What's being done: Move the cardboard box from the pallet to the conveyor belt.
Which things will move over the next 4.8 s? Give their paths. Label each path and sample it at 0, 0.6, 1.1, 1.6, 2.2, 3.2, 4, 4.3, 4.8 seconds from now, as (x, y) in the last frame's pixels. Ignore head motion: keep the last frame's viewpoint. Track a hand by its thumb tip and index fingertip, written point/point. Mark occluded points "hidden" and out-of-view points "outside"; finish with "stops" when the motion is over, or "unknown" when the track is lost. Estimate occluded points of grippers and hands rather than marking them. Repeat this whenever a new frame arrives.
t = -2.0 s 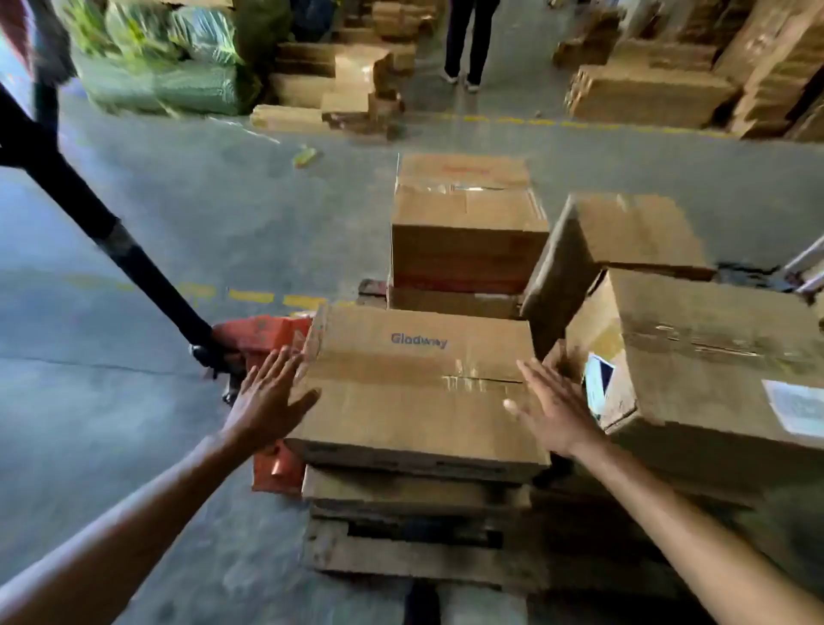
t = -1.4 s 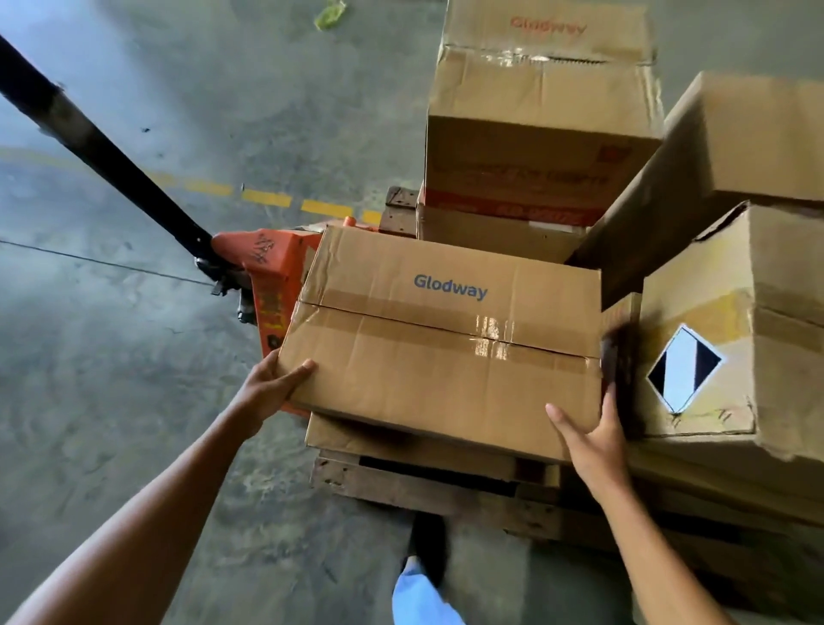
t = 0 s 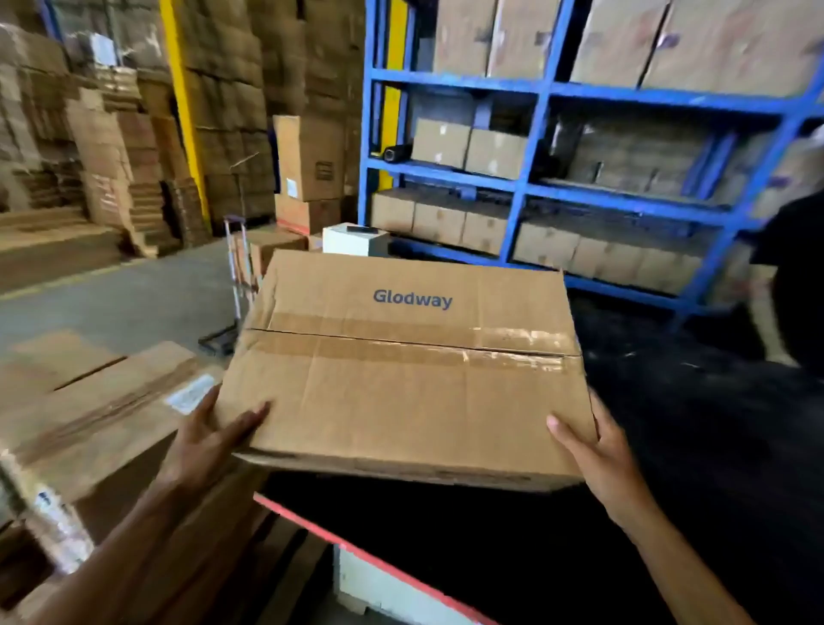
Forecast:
Glodway cardboard box with brown stripe: (409, 367) (478, 356) (486, 343) (486, 347) (497, 379) stops
Glodway cardboard box with green stripe: outside outside outside outside outside outside outside outside (433, 246)
left hand: (271, 405)/(249, 382) (412, 328)/(394, 328) (419, 320)/(407, 316) (409, 350)/(392, 341) outside outside unknown
right hand: (546, 417)/(560, 385) (566, 372)/(578, 365) (563, 354)/(578, 351) (557, 356)/(574, 340) (205, 518)/(208, 483) outside outside (227, 338)/(228, 258) (600, 277)/(603, 238)

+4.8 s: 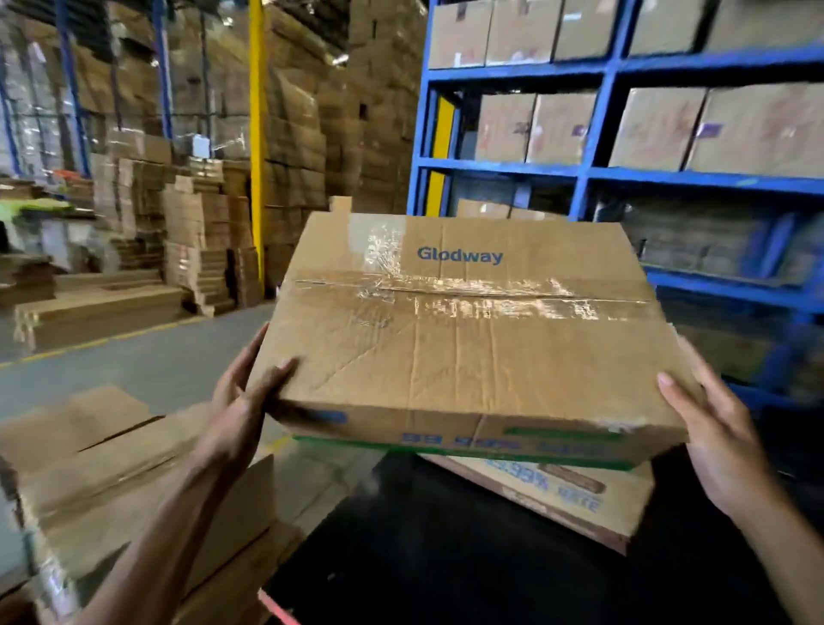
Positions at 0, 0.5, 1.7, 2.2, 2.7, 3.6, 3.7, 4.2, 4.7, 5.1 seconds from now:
Glodway cardboard box with brown stripe: (566, 492) (566, 492) (520, 458) (519, 475) (529, 476) stops
Glodway cardboard box with green stripe: (470, 335) (539, 341) (543, 362) (543, 374) (545, 406) stops
left hand: (293, 361)/(283, 323) (444, 324)/(442, 304) (428, 346)/(436, 363) (424, 375)/(433, 391) (317, 492)/(326, 517) outside outside outside unknown
right hand: (662, 379)/(662, 331) (677, 377)/(701, 362) (698, 400)/(672, 418) (668, 459)/(663, 480) (475, 517)/(478, 513) outside outside outside outside outside

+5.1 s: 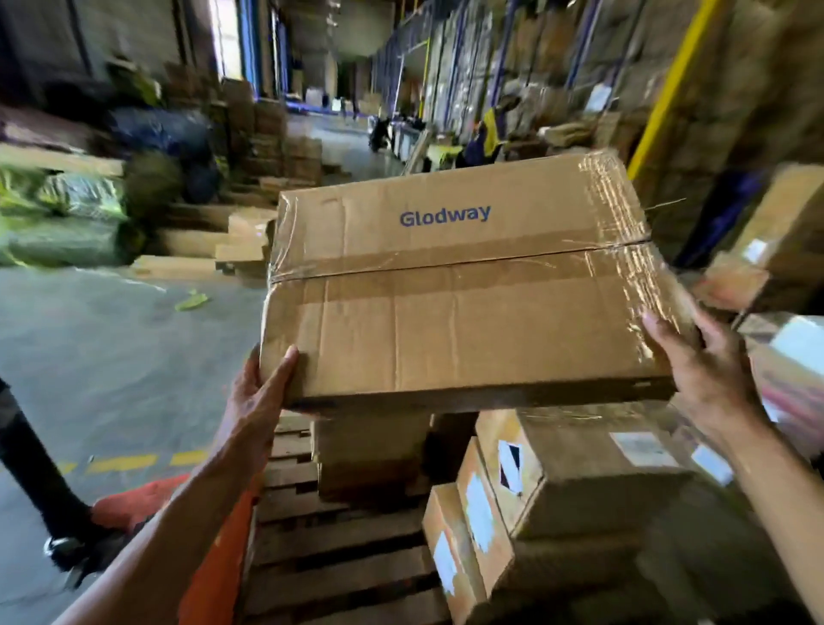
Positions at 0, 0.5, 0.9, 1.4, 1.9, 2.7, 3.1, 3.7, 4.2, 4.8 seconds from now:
Glodway cardboard box with yellow lemon tea stripe: (466, 283) outside hidden outside outside outside stops
worn cardboard box with white label and diamond sticker: (586, 466) (586, 466) (586, 466) (586, 466) (586, 466) (586, 466) (586, 466) (586, 466) (586, 466) (593, 431)
left hand: (297, 354)/(296, 339) outside outside outside outside outside outside (568, 523)/(532, 490) (555, 452)/(525, 439) (551, 450)/(533, 445)

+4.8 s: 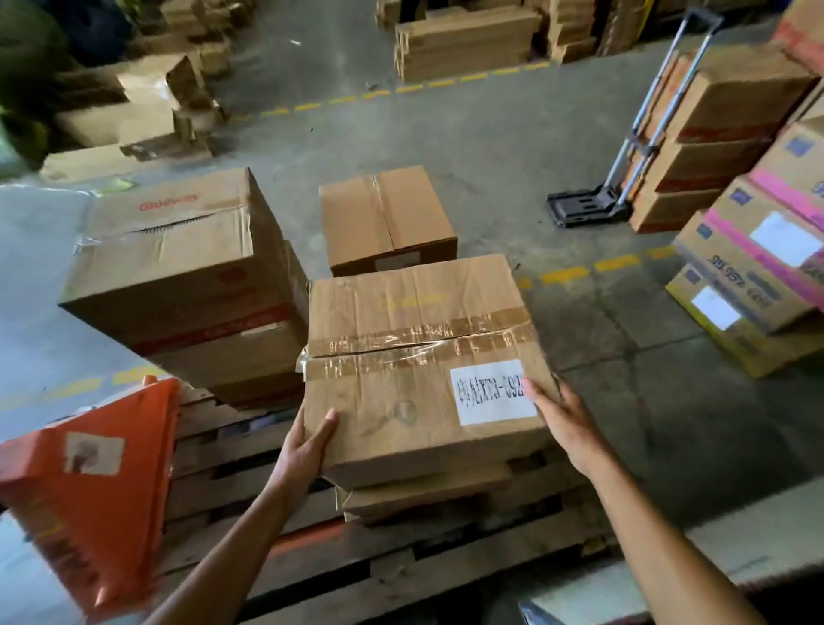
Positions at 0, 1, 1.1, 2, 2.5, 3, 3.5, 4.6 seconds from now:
red-striped lubrication cleaner box: (425, 490) (425, 490) (425, 490) hidden hidden hidden hidden (415, 447)
left hand: (334, 413)/(330, 398) outside unknown

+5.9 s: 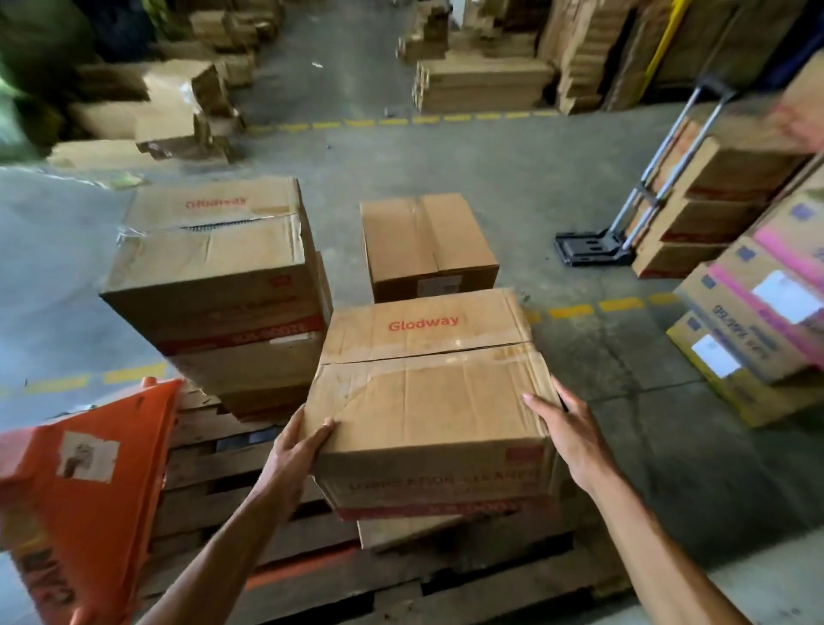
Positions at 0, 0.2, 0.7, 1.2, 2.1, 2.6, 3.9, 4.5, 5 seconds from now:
red-striped lubrication cleaner box: (431, 402) (424, 356) hidden hidden hidden hidden hidden hidden hidden
left hand: (334, 417)/(309, 399) (255, 402)/(243, 358) unknown
right hand: (526, 390)/(547, 369) (537, 410)/(579, 371) unknown

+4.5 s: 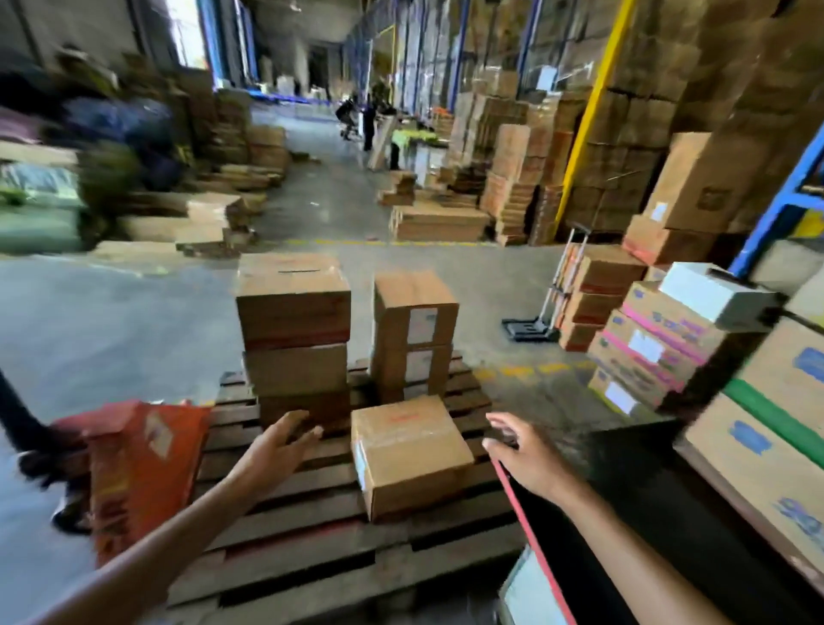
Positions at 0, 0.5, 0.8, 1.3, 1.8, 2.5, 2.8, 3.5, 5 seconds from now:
red-striped lubrication cleaner box: (409, 454) (409, 454) (409, 454) (404, 446) (322, 404) (695, 169) hidden hidden hidden
left hand: (321, 441)/(313, 427) (340, 417)/(335, 425) (357, 430)/(348, 441) (365, 447)/(360, 446) (246, 378)/(235, 372) (384, 178)/(391, 127) unknown
right hand: (482, 442)/(482, 419) (423, 416)/(435, 417) (442, 423)/(452, 429) (441, 432)/(456, 441) (372, 367)/(383, 361) unknown

